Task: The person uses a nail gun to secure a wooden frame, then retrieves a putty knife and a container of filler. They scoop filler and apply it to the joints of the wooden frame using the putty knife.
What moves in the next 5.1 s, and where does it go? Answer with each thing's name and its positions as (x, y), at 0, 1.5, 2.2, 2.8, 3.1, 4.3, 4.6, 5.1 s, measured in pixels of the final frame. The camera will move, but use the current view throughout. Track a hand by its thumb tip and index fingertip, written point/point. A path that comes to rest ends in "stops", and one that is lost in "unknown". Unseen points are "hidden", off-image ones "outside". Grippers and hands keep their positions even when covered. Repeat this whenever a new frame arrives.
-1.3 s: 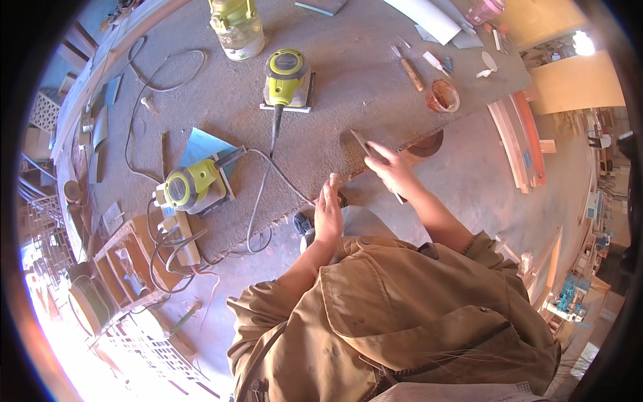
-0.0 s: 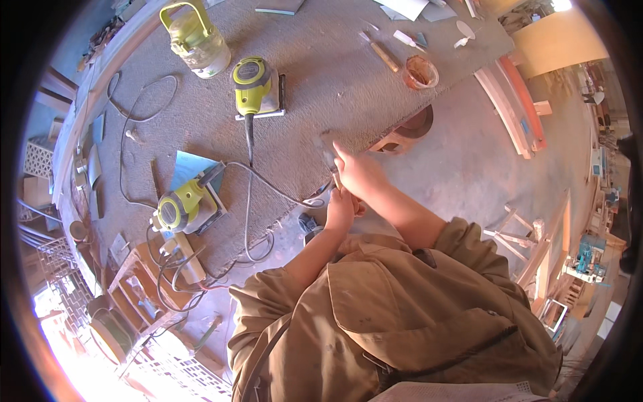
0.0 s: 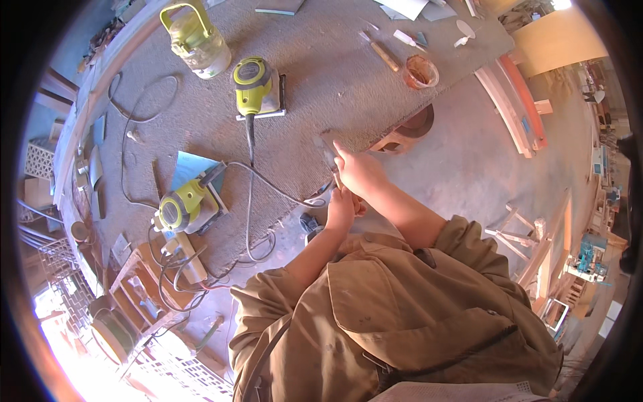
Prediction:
putty knife with brown wooden handle: (333, 169) (333, 170) (332, 168) (334, 168) (332, 168) (299, 143) (302, 148) (302, 148)
flat metal file: (330, 147) (349, 174) (336, 165) (337, 165) (335, 163) (387, 180) (409, 150) (412, 45)
left hand: (347, 183)/(354, 195) (343, 190)/(347, 197) (345, 192)/(346, 197) (345, 188)/(346, 196) (347, 190)/(347, 195) (307, 167)/(311, 175) (331, 191)/(307, 180) (351, 243)/(342, 240)
right hand: (338, 161)/(340, 143) (359, 187)/(354, 169) (343, 180)/(338, 161) (344, 180)/(342, 163) (343, 180)/(341, 164) (380, 188)/(382, 171) (408, 157)/(402, 144) (411, 43)/(411, 40)

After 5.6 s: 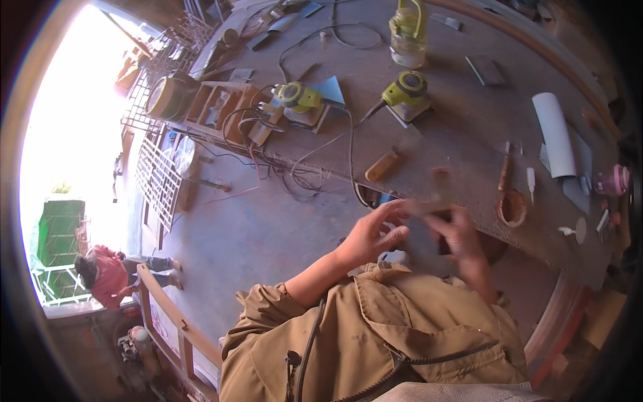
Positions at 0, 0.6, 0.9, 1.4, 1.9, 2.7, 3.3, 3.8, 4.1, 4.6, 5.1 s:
flat metal file: (442, 221) (363, 212) (327, 213) (272, 225) (246, 216) (257, 203) (274, 201) (252, 143) (286, 60) hidden hidden
small piece of sandpaper: (422, 208) (337, 190) (294, 203) (256, 222) (221, 208) (237, 192) (243, 190) (151, 247) (164, 247) (132, 210) (122, 200)
left hand: (405, 227)/(406, 209) (340, 209)/(351, 185) (289, 209)/(312, 191) (244, 212)/(260, 203) (213, 210)/(228, 199) (241, 192)/(248, 197) (245, 196)/(252, 198) (149, 246)/(154, 243) (166, 250)/(170, 249) (133, 212)/(138, 211) (122, 203)/(127, 201)
right hand: (428, 219)/(426, 215) (368, 221)/(366, 240) (330, 220)/(337, 237) (275, 231)/(285, 245) (247, 224)/(260, 236) (254, 214)/(270, 216) (277, 210)/(290, 219) (254, 153)/(267, 156) (289, 68)/(298, 62) (162, 99)/(163, 95) (149, 144)/(148, 140)

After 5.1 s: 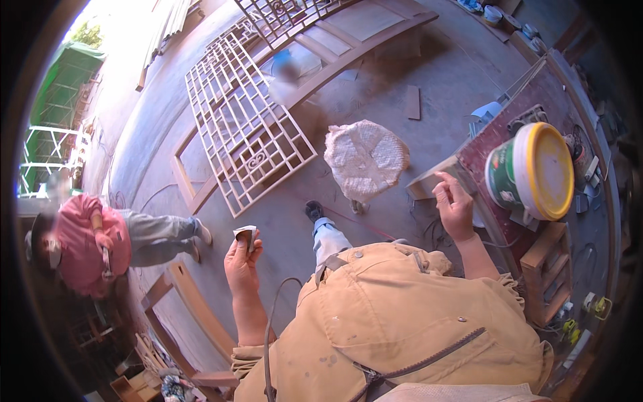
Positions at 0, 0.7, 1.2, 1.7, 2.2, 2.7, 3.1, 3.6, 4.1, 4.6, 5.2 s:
small piece of sandpaper: (245, 236) (180, 166) (161, 84) (176, 74) (181, 73) (195, 105) (282, 118) (420, 274) (473, 341) (469, 384) hidden
narrow putty knife with yellow handle: hidden hidden hidden outside outside (320, 22) (297, 89) (445, 266) (489, 347) (466, 396) (510, 352)
left hand: (239, 237)/(248, 230) (176, 167)/(183, 165) (158, 84)/(162, 84) (173, 74)/(179, 74) (178, 73)/(183, 73) (191, 103)/(198, 104) (279, 119)/(283, 126) (424, 273)/(416, 278) (479, 342)/(470, 339) (513, 332)/(506, 328) (505, 354)/(501, 351)
right hand: (438, 188)/(438, 175) (332, 108)/(334, 99) outside outside outside (307, 34)/(312, 35) (279, 112)/(287, 112) (428, 281)/(424, 277) (476, 349)/(474, 346) (469, 388)/(467, 387) (512, 349)/(508, 347)

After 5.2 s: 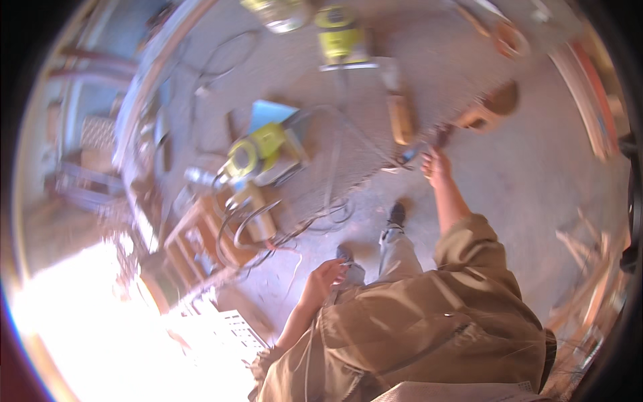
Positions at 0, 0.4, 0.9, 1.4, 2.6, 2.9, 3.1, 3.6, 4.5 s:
narrow putty knife with yellow handle: (439, 143) (461, 169) (498, 192) (480, 259) (146, 280) (129, 264) (145, 231) (136, 288) hidden
wide putty knife with wooden handle: (165, 225) (165, 225) (165, 225) (174, 212) (156, 316) (156, 319) (158, 318) (159, 312) (161, 309)
yellow bucket lid: (151, 292) (151, 292) (151, 292) (151, 292) (156, 291) (152, 281) (148, 235) (162, 241) (162, 241)
left hand: (337, 267)/(343, 261) (327, 273)/(330, 263) (217, 279)/(212, 266) (176, 221)/(174, 219) (162, 317)/(162, 312) (162, 320)/(162, 315) (164, 320)/(164, 315) (164, 311)/(167, 312) (165, 310)/(169, 311)
right hand: (430, 144)/(429, 146) (449, 181)/(452, 186) (479, 211)/(482, 207) (464, 257)/(463, 264) (152, 288)/(155, 280) (143, 276)/(148, 273) (154, 238)/(162, 239) (138, 294)/(134, 283) (160, 276)/(162, 272)

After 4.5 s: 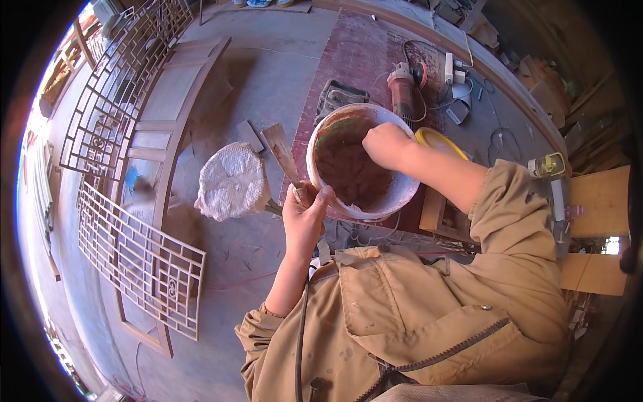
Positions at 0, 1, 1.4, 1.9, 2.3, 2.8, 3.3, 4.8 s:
narrow putty knife with yellow handle: hidden (350, 159) (393, 148) (410, 174) (405, 182) (430, 175) (416, 191) (324, 220)
wide putty knife with wooden handle: (291, 172) (299, 172) (301, 190) (412, 191) (407, 196) (384, 179) (412, 179) (238, 220)
yellow bucket lid: (442, 146) (442, 146) (442, 146) (442, 146) (442, 146) (442, 146) (442, 146) (368, 159)
left hand: (328, 189)/(316, 196) (316, 186)/(310, 200) (290, 196)/(304, 191) (363, 187)/(383, 214) (346, 188)/(370, 215) (321, 178)/(353, 202) (320, 179)/(355, 212) (210, 233)/(231, 240)
right hand: (377, 149)/(378, 149) (352, 160)/(358, 169) (420, 153)/(403, 154) (427, 200)/(429, 180) (426, 211)/(426, 190) (451, 207)/(431, 190) (444, 207)/(423, 207) (354, 216)/(349, 204)

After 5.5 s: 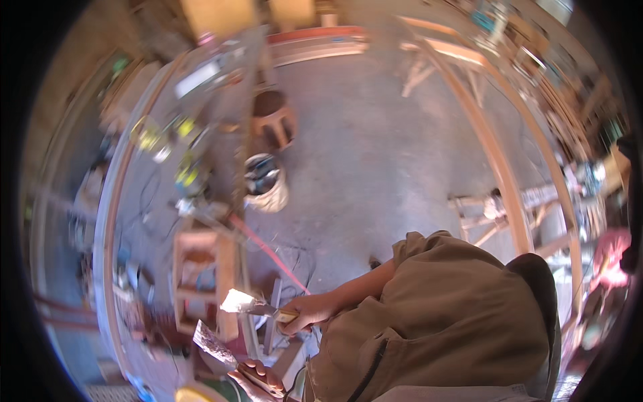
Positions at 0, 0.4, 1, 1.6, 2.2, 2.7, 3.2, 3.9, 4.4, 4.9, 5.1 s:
narrow putty knife with yellow handle: (260, 309) (388, 198) (447, 140) (503, 183) (535, 246) (536, 227) (529, 229) (521, 234) (518, 235) stops
wide putty knife with wooden handle: (229, 359) (337, 193) (433, 120) (494, 161) (533, 211) (527, 218) (528, 209) (515, 180) stops
left hand: (227, 372)/(242, 362) (331, 198)/(346, 208) (433, 123)/(432, 133) (494, 165)/(485, 170) (534, 209)/(527, 216) (528, 217)/(522, 219) (528, 204)/(522, 208) (513, 189)/(508, 187) stops
right hand: (288, 336)/(291, 334) (392, 224)/(387, 222) (439, 148)/(434, 150) (494, 177)/(490, 179) (540, 248)/(530, 245) (535, 231)/(536, 230) (529, 230)/(528, 232) (518, 234)/(519, 235) (516, 232)/(515, 236) stops

